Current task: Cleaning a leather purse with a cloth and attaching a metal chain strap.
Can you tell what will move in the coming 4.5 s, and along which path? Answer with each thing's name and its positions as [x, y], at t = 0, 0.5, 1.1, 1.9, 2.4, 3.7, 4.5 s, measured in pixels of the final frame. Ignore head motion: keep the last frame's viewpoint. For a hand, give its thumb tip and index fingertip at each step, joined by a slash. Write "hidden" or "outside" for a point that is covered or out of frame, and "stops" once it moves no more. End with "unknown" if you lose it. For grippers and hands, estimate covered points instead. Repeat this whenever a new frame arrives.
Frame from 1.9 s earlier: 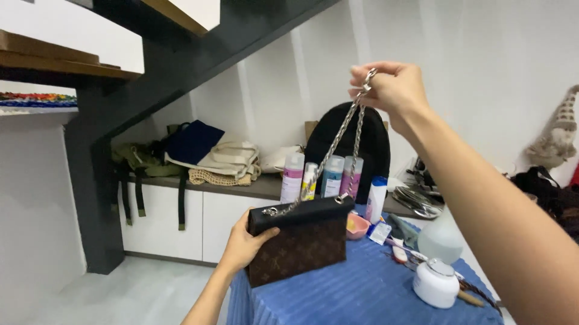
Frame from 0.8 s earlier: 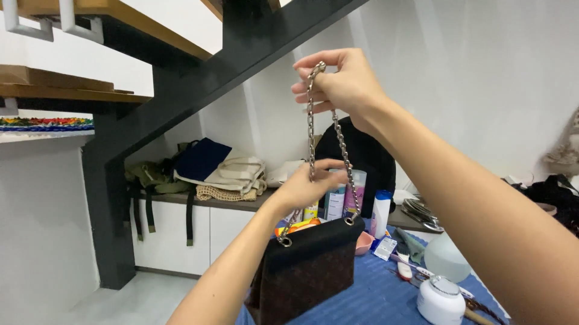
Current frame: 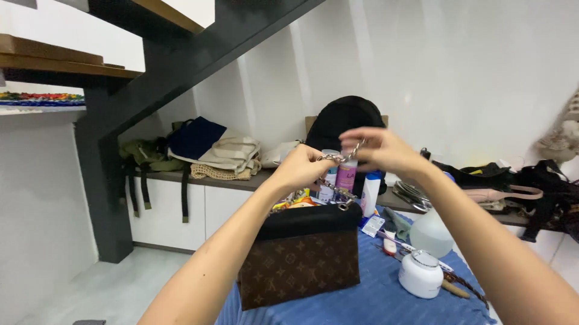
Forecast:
black and brown leather purse: [300, 257] [299, 258] [293, 216] [280, 236] stops
silver metal chain strap: [337, 160] [313, 186] [316, 196] [341, 302] [329, 309] stops
left hand: [338, 162]/[330, 179] [310, 184]/[304, 189] [288, 208]/[306, 193] [325, 316]/[355, 294] [326, 284]/[340, 259] [327, 241]/[330, 236] [320, 262]/[323, 239]
right hand: [344, 151]/[339, 136] [328, 203]/[326, 193] [327, 197]/[325, 185] [416, 270]/[429, 265] [417, 275]/[430, 276] [376, 242]/[376, 236] [359, 239]/[360, 243]

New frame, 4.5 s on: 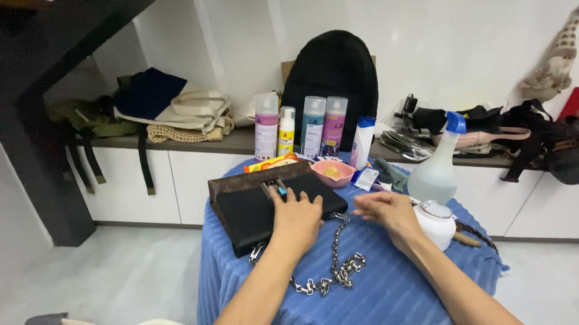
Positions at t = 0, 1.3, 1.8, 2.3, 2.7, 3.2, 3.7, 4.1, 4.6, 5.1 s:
left hand: [316, 225]/[317, 199] [302, 213]/[309, 199] [300, 208]/[306, 198] [300, 212]/[307, 201] [301, 211]/[308, 197] [302, 209]/[309, 201] [307, 208]/[307, 197] [307, 207]/[307, 196] [307, 209]/[306, 198] [342, 220]/[341, 211]
right hand: [359, 196]/[358, 200] [329, 207]/[330, 218] [331, 203]/[329, 212] [323, 206]/[323, 215] [324, 207]/[323, 212] [325, 205]/[324, 218] [329, 210]/[328, 218] [327, 201]/[330, 217] [327, 207]/[330, 219] [333, 205]/[341, 224]

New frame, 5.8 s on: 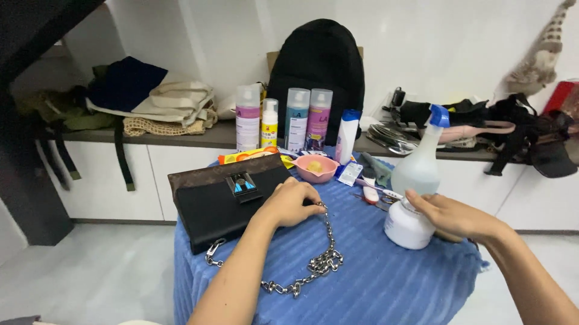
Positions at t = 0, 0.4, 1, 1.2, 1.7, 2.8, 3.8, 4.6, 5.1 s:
right hand: [405, 193]/[409, 222] [421, 175]/[419, 209] [392, 188]/[390, 189] [338, 191]/[340, 195] [315, 209]/[321, 219] [323, 208]/[322, 221] [323, 212]/[326, 225] [323, 219]/[319, 223] [325, 216]/[320, 224]

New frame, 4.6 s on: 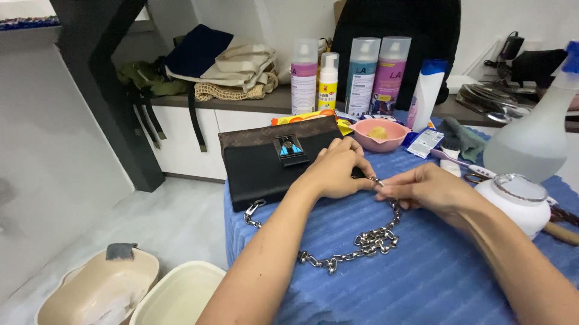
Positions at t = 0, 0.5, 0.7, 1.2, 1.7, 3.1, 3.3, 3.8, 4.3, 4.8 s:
silver metal chain strap: [368, 246] [368, 245] [369, 244] [375, 243] [373, 246] [378, 245] [377, 247] [382, 246] stops
left hand: [374, 186]/[375, 182] [376, 184]/[372, 182] [382, 190]/[377, 183] [384, 173]/[379, 178] [382, 168]/[376, 182] [381, 166]/[376, 184] [380, 166]/[376, 184] [381, 162]/[381, 175] [380, 168]/[379, 181] [378, 167]/[378, 180]
right hand: [381, 190]/[376, 194] [384, 187]/[378, 195] [387, 171]/[387, 196] [393, 170]/[384, 173] [463, 142]/[456, 148] [522, 162]/[542, 185] [508, 153]/[505, 154] [395, 153]/[390, 169] [384, 163]/[387, 182] [385, 170]/[378, 178]

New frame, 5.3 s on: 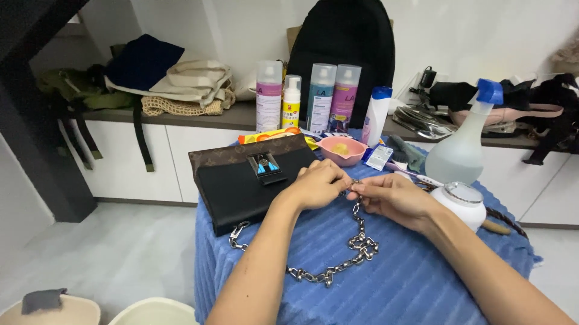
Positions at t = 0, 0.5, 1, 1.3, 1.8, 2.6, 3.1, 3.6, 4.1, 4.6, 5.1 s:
left hand: [348, 182]/[348, 192] [348, 183]/[349, 192] [346, 181]/[348, 190] [347, 183]/[349, 191] [346, 182]/[349, 191] [342, 180]/[346, 193] [346, 182]/[347, 194] [344, 177]/[345, 190] [355, 192]/[352, 194] [347, 183]/[348, 195] [346, 182]/[347, 192]
right hand: [354, 188]/[348, 193] [351, 192]/[347, 195] [356, 182]/[346, 187] [364, 185]/[350, 190] [359, 172]/[353, 193] [361, 182]/[350, 185] [350, 190]/[350, 200] [349, 198]/[340, 194] [356, 178]/[353, 196] [355, 193]/[352, 188] [360, 189]/[353, 191]

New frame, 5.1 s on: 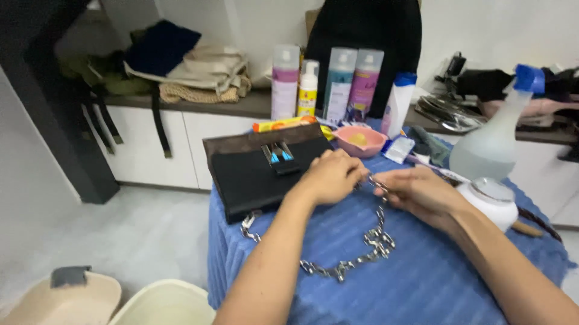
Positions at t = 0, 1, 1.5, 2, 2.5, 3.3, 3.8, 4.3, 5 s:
silver metal chain strap: [374, 247] [370, 249] [372, 248] [376, 247] [371, 246] [361, 245] [353, 240] stops
left hand: [362, 175]/[362, 185] [359, 164]/[358, 176] [360, 166]/[360, 175] [387, 187]/[382, 175] [407, 203]/[415, 192] outside outside [346, 215]/[359, 210] outside
right hand: [377, 183]/[369, 185] [375, 176]/[367, 184] [377, 177]/[370, 184] [388, 168]/[381, 172] [394, 174]/[385, 174] [382, 167]/[387, 169] [377, 171]/[379, 171] [377, 169]/[373, 172] [378, 169]/[375, 174]

